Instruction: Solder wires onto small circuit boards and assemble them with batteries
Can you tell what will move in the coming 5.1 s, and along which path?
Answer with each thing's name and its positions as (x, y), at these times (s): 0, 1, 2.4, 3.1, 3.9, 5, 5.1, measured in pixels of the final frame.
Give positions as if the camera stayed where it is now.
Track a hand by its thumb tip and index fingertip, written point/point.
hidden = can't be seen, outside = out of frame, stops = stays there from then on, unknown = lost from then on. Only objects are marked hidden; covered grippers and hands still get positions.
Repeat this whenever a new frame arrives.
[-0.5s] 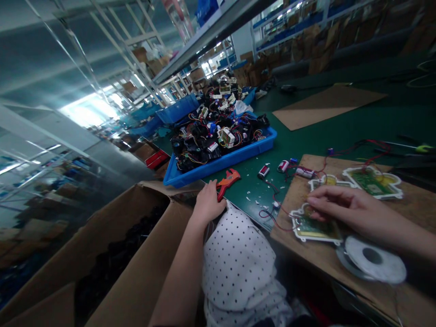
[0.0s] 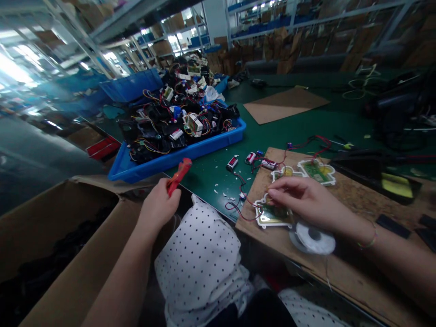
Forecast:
orange wire stripper: (178, 178) (241, 224) (210, 206) (189, 171) stops
small blue and white wired cell: (243, 195) (243, 195) (243, 195) (243, 195) (227, 187) (255, 183) (254, 187)
left hand: (181, 190)/(178, 185) (248, 246)/(257, 248) (221, 235)/(227, 210) (214, 181)/(213, 175) (226, 196)/(224, 190) (249, 185)/(250, 175) (249, 189)/(254, 179)
right hand: (271, 196)/(267, 196) (275, 208)/(267, 203) (269, 199)/(272, 202) (279, 182)/(278, 177) (243, 203)/(238, 196) (258, 190)/(256, 196) (257, 195)/(257, 203)

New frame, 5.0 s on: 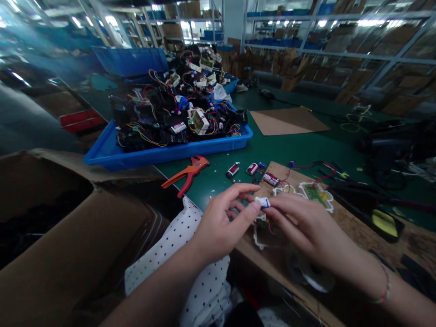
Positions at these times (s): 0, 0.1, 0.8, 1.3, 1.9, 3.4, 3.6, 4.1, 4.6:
small blue and white wired cell: (263, 203) (260, 207) (253, 214) (254, 212) (254, 216) (257, 221) (257, 219) (259, 222) (258, 223)
left hand: (260, 206)/(260, 193) (258, 211)/(263, 199) (256, 220)/(255, 215) (260, 214)/(257, 213) (256, 218)/(256, 217) (251, 221)/(255, 218) (260, 221)/(255, 220) (260, 221)/(256, 220) (255, 226)/(255, 222)
right hand: (270, 214)/(264, 219) (267, 219)/(264, 226) (261, 225)/(262, 235) (264, 222)/(262, 229) (264, 225)/(263, 232) (273, 224)/(259, 215) (275, 224)/(258, 214) (277, 224)/(262, 214) (279, 227)/(260, 216)

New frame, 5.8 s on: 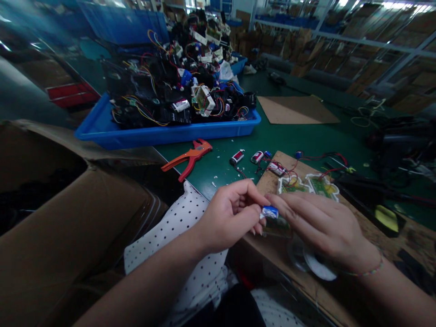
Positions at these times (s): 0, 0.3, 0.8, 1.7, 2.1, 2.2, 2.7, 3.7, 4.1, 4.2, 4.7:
small blue and white wired cell: (270, 213) (271, 211) (270, 208) (276, 197) (276, 198) (275, 200) (275, 207) (272, 209) (268, 210) (267, 212) (273, 181)
left hand: (267, 211)/(265, 207) (267, 212)/(264, 208) (266, 211)/(265, 206) (262, 191)/(267, 187) (270, 208)/(270, 205) (268, 210)/(268, 210) (266, 208)/(263, 216) (263, 201)/(260, 214) (262, 210)/(255, 221) (259, 209)/(254, 218) (224, 165)/(220, 185)
right hand: (290, 216)/(274, 203) (288, 213)/(274, 203) (282, 210)/(270, 200) (286, 207)/(281, 216) (285, 210)/(287, 223) (285, 212)/(285, 223) (284, 216)/(272, 218) (285, 216)/(270, 207) (287, 217)/(272, 205) (284, 218)/(269, 205) (278, 197)/(270, 199)

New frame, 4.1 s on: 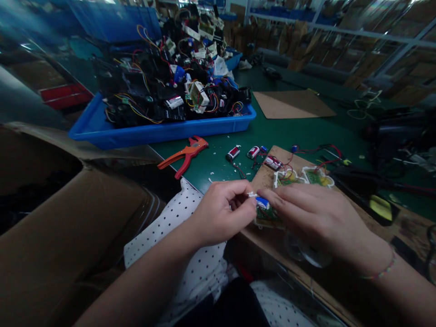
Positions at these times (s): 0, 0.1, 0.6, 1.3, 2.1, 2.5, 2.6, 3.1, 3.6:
small blue and white wired cell: (262, 203) (261, 204) (264, 173) (241, 165) stops
maroon and white battery: (233, 153) (233, 153) (233, 153) (236, 152) (252, 184) (263, 178) (266, 176) (264, 185) (220, 185)
left hand: (255, 202)/(249, 213) (253, 201)/(248, 210) (219, 161)/(215, 181) (236, 152)/(231, 145) (260, 158)/(261, 166) (259, 163)/(266, 190) (262, 164)/(270, 189) (273, 170)/(275, 183) (230, 196)/(235, 192)
right hand: (280, 208)/(265, 197) (277, 209)/(263, 198) (270, 189)/(264, 191) (263, 194)/(250, 180) (254, 210)/(256, 174) (277, 182)/(272, 183) (282, 175)/(275, 177) (279, 176)/(268, 171) (356, 153)/(343, 144)

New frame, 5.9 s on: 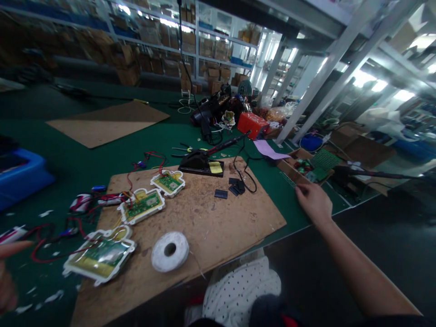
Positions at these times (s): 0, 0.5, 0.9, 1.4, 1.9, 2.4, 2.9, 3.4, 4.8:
small green circuit board strip: (287, 180) (287, 181) (296, 189) (185, 250) (168, 258) (171, 248) (164, 259) (160, 251) (165, 265)
right hand: (295, 188)/(299, 188) (294, 190)/(300, 189) (298, 199)/(295, 191) (213, 256)/(199, 240) (184, 236)/(200, 265) (187, 226)/(180, 238) (178, 238)/(185, 261) (181, 227)/(186, 247) (166, 242)/(168, 267)

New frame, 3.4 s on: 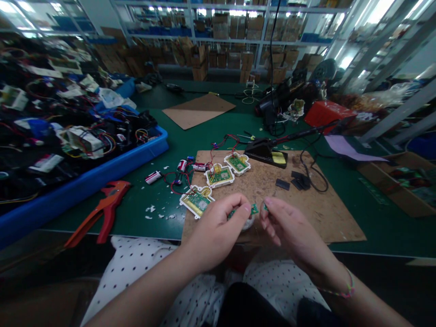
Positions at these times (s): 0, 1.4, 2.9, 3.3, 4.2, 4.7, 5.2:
small green circuit board strip: (245, 211) (250, 222) (263, 210) (256, 210) (241, 210) stops
left hand: (251, 202)/(247, 221) (252, 201)/(255, 225) (259, 210)/(249, 238) (248, 200)/(240, 226) (243, 190)/(238, 224) (238, 194)/(234, 224) (229, 191)/(239, 224)
right hand: (266, 197)/(262, 216) (256, 204)/(250, 224) (269, 199)/(264, 217) (372, 189)/(366, 183) (271, 203)/(268, 196) (241, 216)/(237, 204) (245, 223)/(239, 206)

